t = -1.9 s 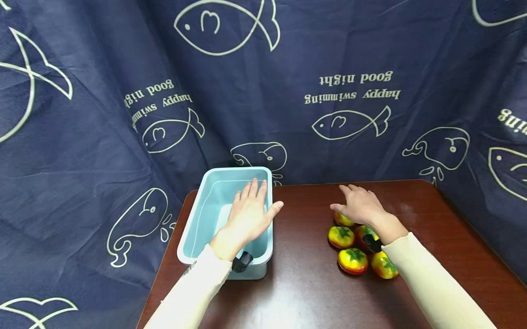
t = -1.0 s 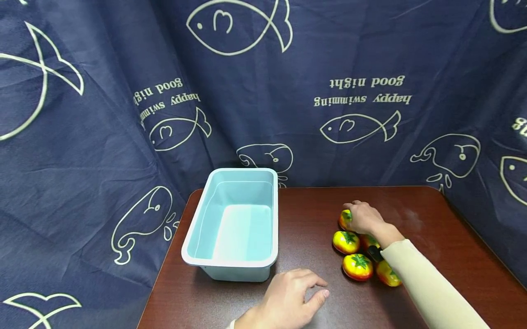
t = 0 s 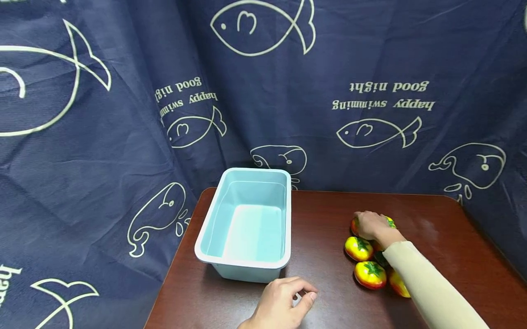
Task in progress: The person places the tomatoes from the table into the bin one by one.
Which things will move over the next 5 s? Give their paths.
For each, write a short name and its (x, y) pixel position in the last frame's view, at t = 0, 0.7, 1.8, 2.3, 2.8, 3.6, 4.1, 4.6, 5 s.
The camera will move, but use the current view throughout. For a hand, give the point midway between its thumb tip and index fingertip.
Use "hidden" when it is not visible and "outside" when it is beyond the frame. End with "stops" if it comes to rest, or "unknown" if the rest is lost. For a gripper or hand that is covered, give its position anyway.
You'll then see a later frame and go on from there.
yellow-red tomato: (357, 226) (357, 216) (299, 182) (273, 180) (252, 190) (243, 191) (238, 190) (231, 193) (224, 206)
left hand: (322, 296) (294, 281) (240, 262) (215, 258) (196, 251) (193, 251) (193, 249) (194, 248) (199, 248)
right hand: (362, 223) (362, 215) (304, 181) (278, 180) (256, 191) (251, 191) (245, 189) (239, 192) (232, 205)

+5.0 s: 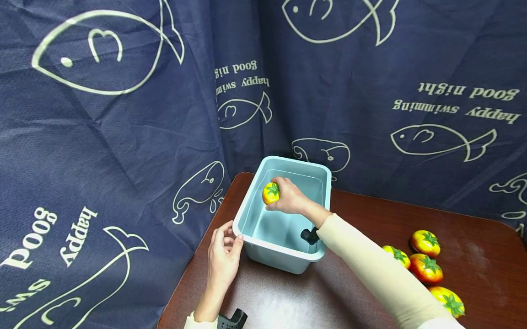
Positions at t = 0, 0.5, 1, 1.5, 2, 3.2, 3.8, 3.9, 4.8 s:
yellow-red tomato: (272, 194) (264, 192) (264, 189) (264, 190) (265, 194) (304, 211) stops
right hand: (274, 194) (268, 194) (269, 191) (267, 194) (267, 196) (304, 183) (352, 182) (362, 186) (404, 237)

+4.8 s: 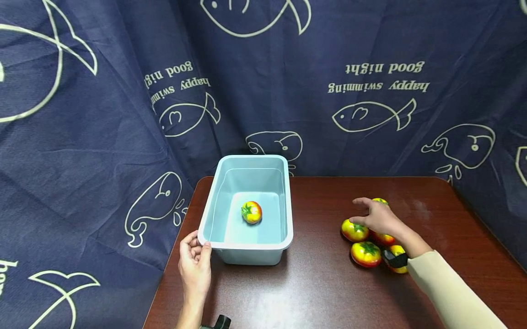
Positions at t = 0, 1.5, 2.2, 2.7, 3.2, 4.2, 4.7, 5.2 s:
yellow-red tomato: (355, 230) (349, 216) (343, 203) (337, 196) (324, 186) (297, 177) (283, 180) (272, 186)
right hand: (356, 212) (353, 218) (348, 204) (341, 198) (328, 186) (301, 178) (287, 181) (276, 186)

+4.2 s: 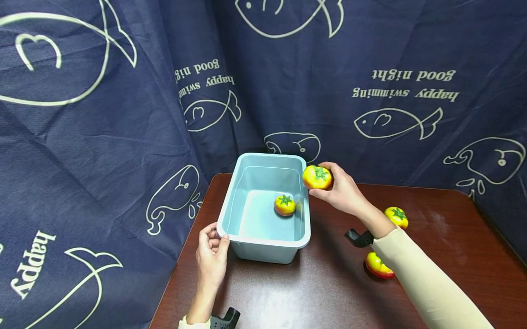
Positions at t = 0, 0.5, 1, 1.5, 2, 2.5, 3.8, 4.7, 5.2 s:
yellow-red tomato: (317, 178) (303, 180) (292, 185) (287, 194) (287, 199) (284, 222) stops
right hand: (321, 180) (307, 182) (295, 186) (290, 195) (291, 200) (292, 202) (342, 195) (390, 201) (396, 208)

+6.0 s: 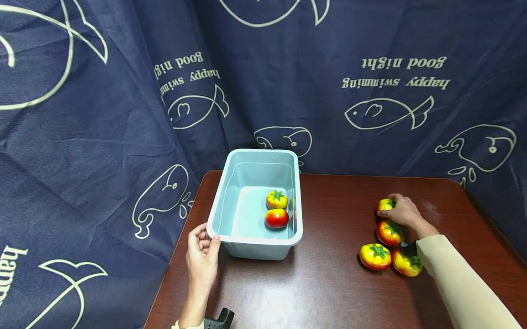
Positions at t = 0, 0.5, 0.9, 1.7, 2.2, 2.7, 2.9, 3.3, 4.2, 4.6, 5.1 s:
yellow-red tomato: (386, 207) (385, 208) (384, 206) (360, 180) (338, 173) (314, 167) (305, 166) (294, 166) (271, 175) (264, 176) (263, 173)
right hand: (391, 206) (391, 207) (390, 205) (364, 179) (342, 172) (320, 164) (312, 164) (299, 164) (277, 174) (270, 174) (270, 173)

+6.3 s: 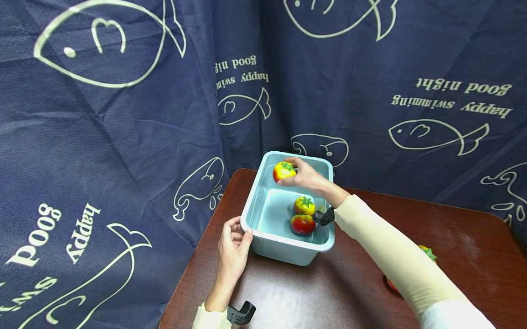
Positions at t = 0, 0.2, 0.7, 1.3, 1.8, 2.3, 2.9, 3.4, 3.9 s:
yellow-red tomato: (285, 173) (281, 174) (273, 180) (269, 183) (296, 238) stops
right hand: (287, 172) (283, 173) (276, 180) (273, 183) (275, 181) (291, 168) (337, 157) (379, 164) (408, 175)

